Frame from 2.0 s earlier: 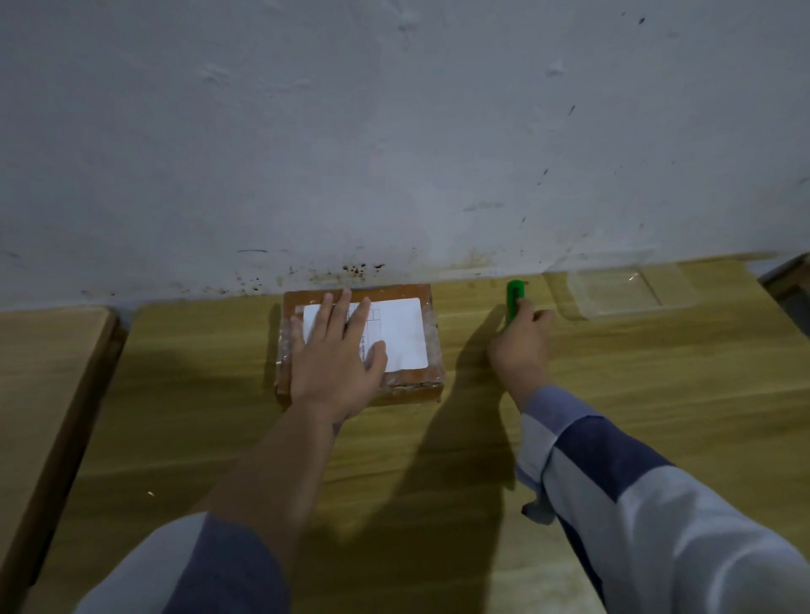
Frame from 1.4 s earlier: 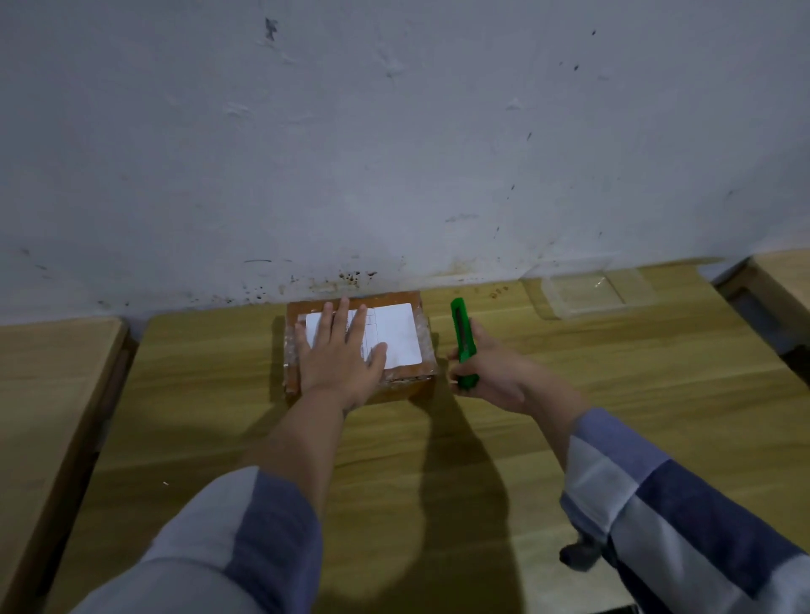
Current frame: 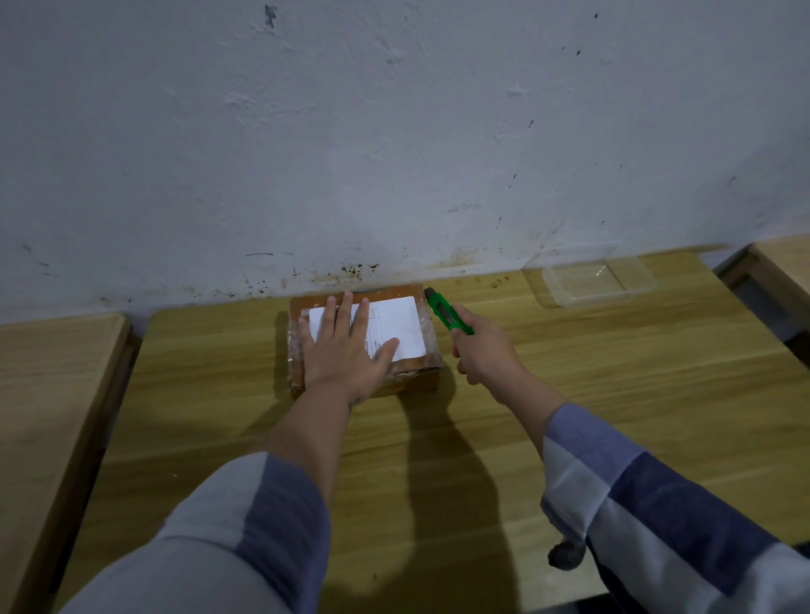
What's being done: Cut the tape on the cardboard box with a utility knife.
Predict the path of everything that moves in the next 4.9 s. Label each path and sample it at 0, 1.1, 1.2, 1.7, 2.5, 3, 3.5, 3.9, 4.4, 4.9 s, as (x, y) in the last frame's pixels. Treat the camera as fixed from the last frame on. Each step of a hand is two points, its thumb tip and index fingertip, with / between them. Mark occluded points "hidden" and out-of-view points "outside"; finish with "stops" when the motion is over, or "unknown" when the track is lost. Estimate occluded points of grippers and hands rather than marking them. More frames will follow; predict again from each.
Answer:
cardboard box with white label: (366, 339) (365, 341) (364, 341) (364, 342) (365, 344) (362, 342) (368, 332) (383, 349) (400, 372) (403, 374)
green utility knife: (452, 318) (457, 341) (459, 343) (463, 365) (491, 372) (456, 390) (462, 346) (467, 318) (485, 375) (479, 379)
left hand: (392, 334)/(363, 293) (398, 336)/(362, 292) (397, 336)/(362, 292) (398, 337)/(363, 294) (400, 339)/(364, 295) (399, 334)/(371, 295) (394, 319)/(386, 278) (403, 338)/(371, 301) (421, 358)/(374, 329) (427, 370)/(394, 331)
right hand: (457, 329)/(456, 299) (465, 350)/(457, 317) (467, 352)/(459, 319) (474, 374)/(463, 337) (505, 383)/(485, 345) (442, 401)/(450, 386) (431, 349)/(450, 352) (453, 315)/(456, 314) (483, 357)/(473, 338) (483, 379)/(479, 334)

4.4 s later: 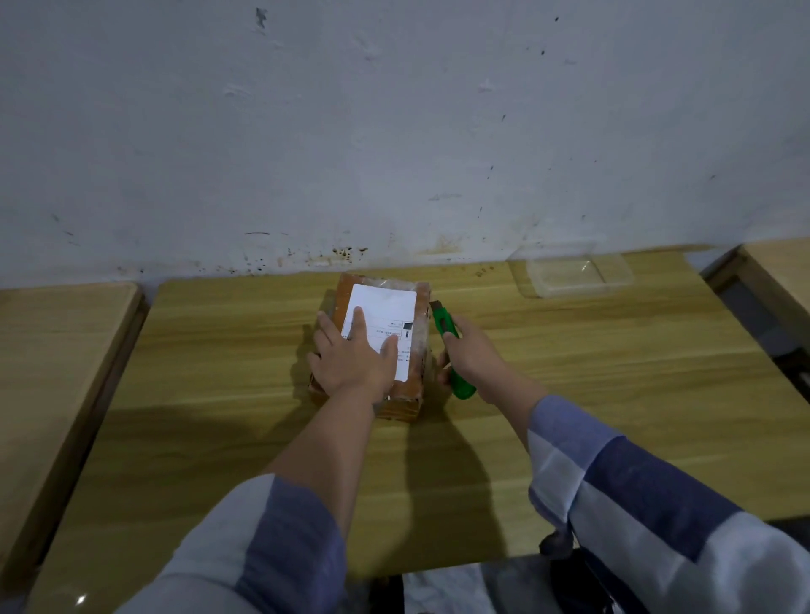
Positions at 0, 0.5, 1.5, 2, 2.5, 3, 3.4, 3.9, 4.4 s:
cardboard box with white label: (375, 344) (378, 346) (385, 346) (389, 345) (390, 345) (395, 339) (411, 320) stops
green utility knife: (452, 349) (447, 354) (455, 372) (475, 389) (441, 385) (464, 361) (495, 393) (481, 390) (464, 398)
left hand: (393, 332)/(355, 304) (398, 343)/(372, 307) (441, 399)/(411, 327) (452, 390)/(413, 324) (383, 404)/(362, 338) (403, 387)/(375, 332) (438, 369)/(409, 320) (422, 392)/(418, 324) (423, 392)/(418, 324)
right hand: (449, 333)/(444, 317) (449, 353)/(451, 314) (459, 379)/(443, 328) (479, 387)/(458, 349) (453, 399)/(439, 374) (469, 376)/(459, 341) (491, 379)/(501, 345) (481, 380)/(490, 349) (463, 389)/(479, 356)

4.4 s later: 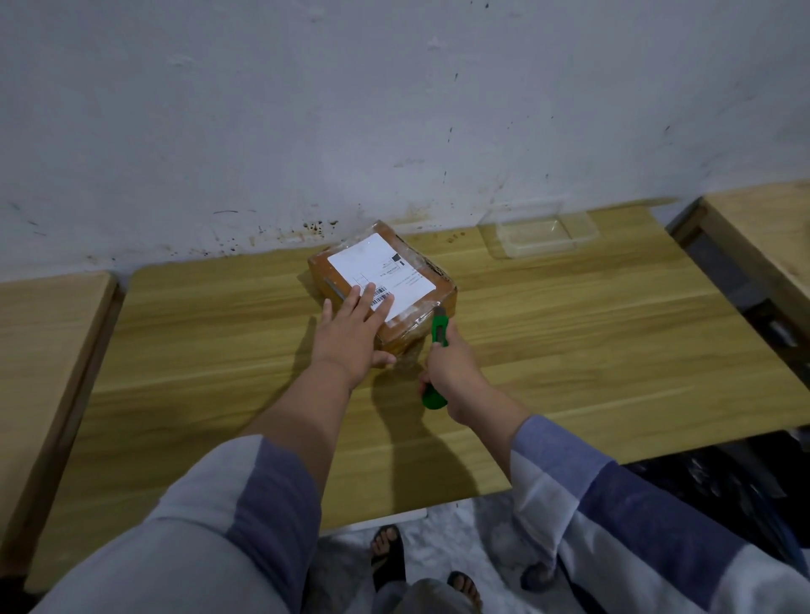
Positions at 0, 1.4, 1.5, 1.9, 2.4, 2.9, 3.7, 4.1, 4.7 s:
cardboard box with white label: (381, 285) (366, 282) stops
green utility knife: (437, 354) (402, 376) (399, 380) (435, 364) (437, 342) (434, 340) (407, 369) (395, 388) (478, 349)
left hand: (398, 352)/(390, 288) (395, 350)/(398, 289) (393, 348)/(397, 288) (405, 351)/(396, 290) (405, 318)/(398, 287) (402, 323)/(396, 288) (395, 321)/(398, 291) (395, 321)/(397, 290) (409, 306)/(403, 278)
right hand: (435, 345)/(450, 314) (403, 372)/(412, 331) (398, 380)/(404, 336) (436, 368)/(447, 323) (436, 345)/(451, 307) (430, 341)/(449, 304) (403, 367)/(420, 327) (393, 390)/(395, 347) (460, 345)/(486, 305)

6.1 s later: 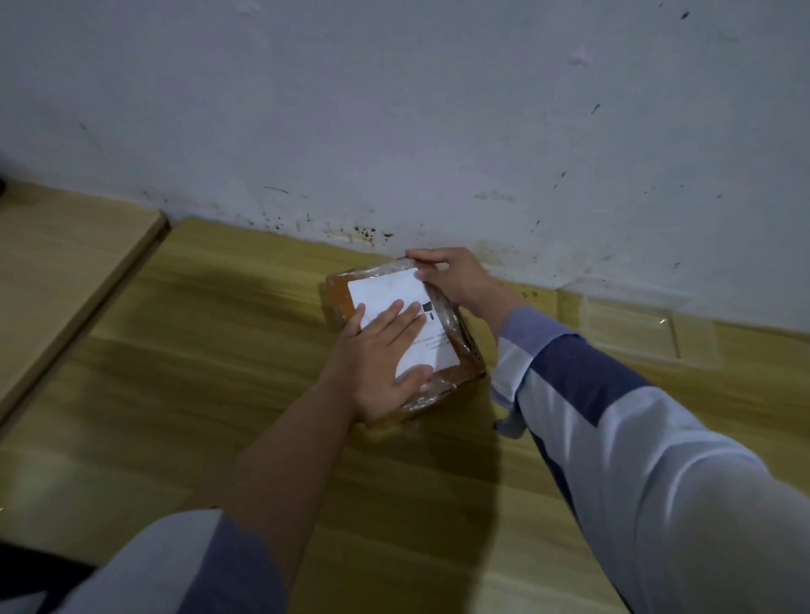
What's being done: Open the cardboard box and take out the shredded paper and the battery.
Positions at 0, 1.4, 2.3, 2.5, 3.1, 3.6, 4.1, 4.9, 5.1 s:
cardboard box with white label: (405, 335) (363, 382) (362, 386) (361, 386) (352, 392) (356, 382) (351, 386) (354, 379) (360, 376)
left hand: (428, 362)/(425, 309) (317, 443)/(276, 338) (312, 453)/(279, 343) (312, 457)/(281, 347) (295, 421)/(267, 338) (300, 423)/(261, 341) (298, 434)/(262, 338) (386, 456)/(400, 372) (397, 441)/(420, 382)
right hand: (418, 274)/(409, 254) (380, 437)/(426, 413) (401, 458)/(423, 430) (406, 450)/(427, 421) (416, 428)/(421, 420) (396, 450)/(419, 414) (416, 425)/(418, 415) (423, 448)/(429, 414) (428, 443)/(446, 416)

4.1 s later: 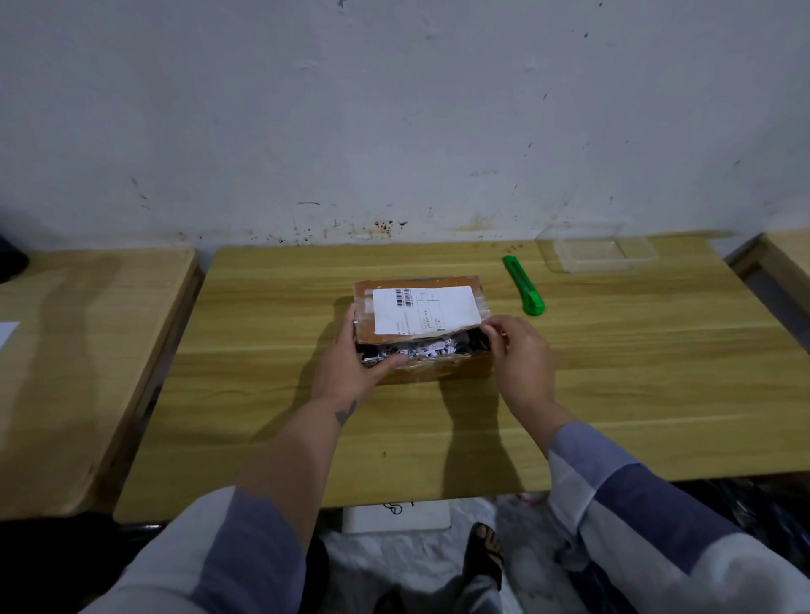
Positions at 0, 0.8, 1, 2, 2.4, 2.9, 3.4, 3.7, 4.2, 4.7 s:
cardboard box with white label: (421, 328) (420, 325) (422, 325) (425, 326) (428, 331) (422, 302) stops
bunch of white shredded paper: (425, 351) (425, 351) (425, 351) (425, 351) (425, 351) (425, 351) (425, 351) (425, 351) (421, 332) (425, 339)
left hand: (408, 355)/(352, 301) (475, 353)/(463, 297) (476, 346)/(476, 305) (462, 341)/(455, 292) (416, 307)/(368, 258) (378, 240)/(347, 181) (381, 253)/(364, 212) (416, 287)/(403, 252) (421, 360)/(407, 290) (422, 360)/(414, 305)
right hand: (490, 324)/(486, 322) (494, 347)/(491, 322) (495, 345)/(499, 326) (498, 330)/(492, 309) (496, 302)/(491, 281) (478, 229)/(486, 207) (461, 236)/(467, 209) (447, 273)/(453, 252) (438, 355)/(420, 289) (437, 329)/(425, 308)

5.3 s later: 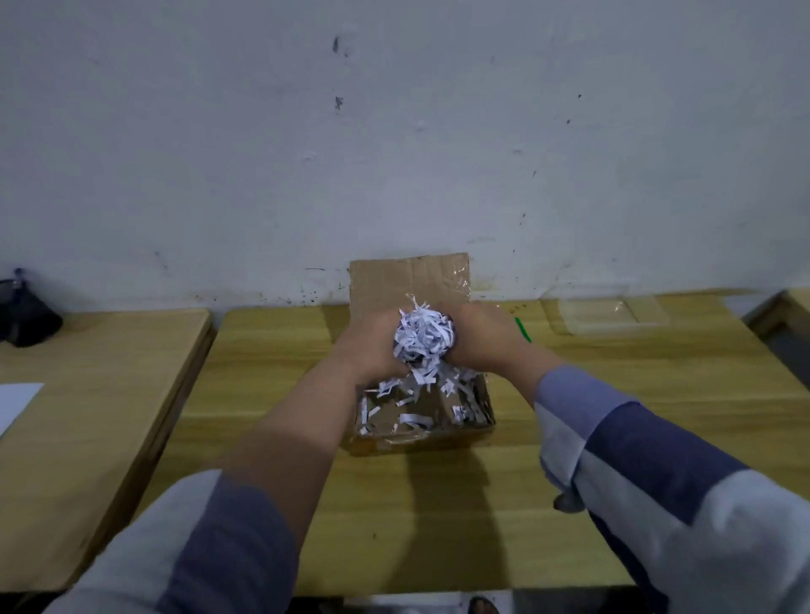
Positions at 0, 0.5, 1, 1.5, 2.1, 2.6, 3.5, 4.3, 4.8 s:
bunch of white shredded paper: (423, 339) (593, 389) (720, 447) (744, 436) (774, 448) (756, 440) (779, 460) stops
pack of green batteries: hidden hidden hidden hidden hidden (661, 438) (687, 436) (709, 401) (701, 409)
left hand: (412, 374)/(416, 318) (567, 419)/(577, 360) (680, 467)/(683, 400) (719, 480)/(697, 440) (714, 440)/(702, 441) (676, 459)/(651, 403) (649, 466)/(643, 406) (701, 414)/(667, 399) (699, 401)/(696, 386)
right hand: (431, 338)/(424, 318) (602, 393)/(592, 365) (714, 455)/(702, 414) (734, 475)/(712, 449) (773, 436)/(739, 436) (753, 431)/(737, 416) (719, 440)/(704, 420) (755, 416)/(764, 408) (759, 412)/(736, 400)

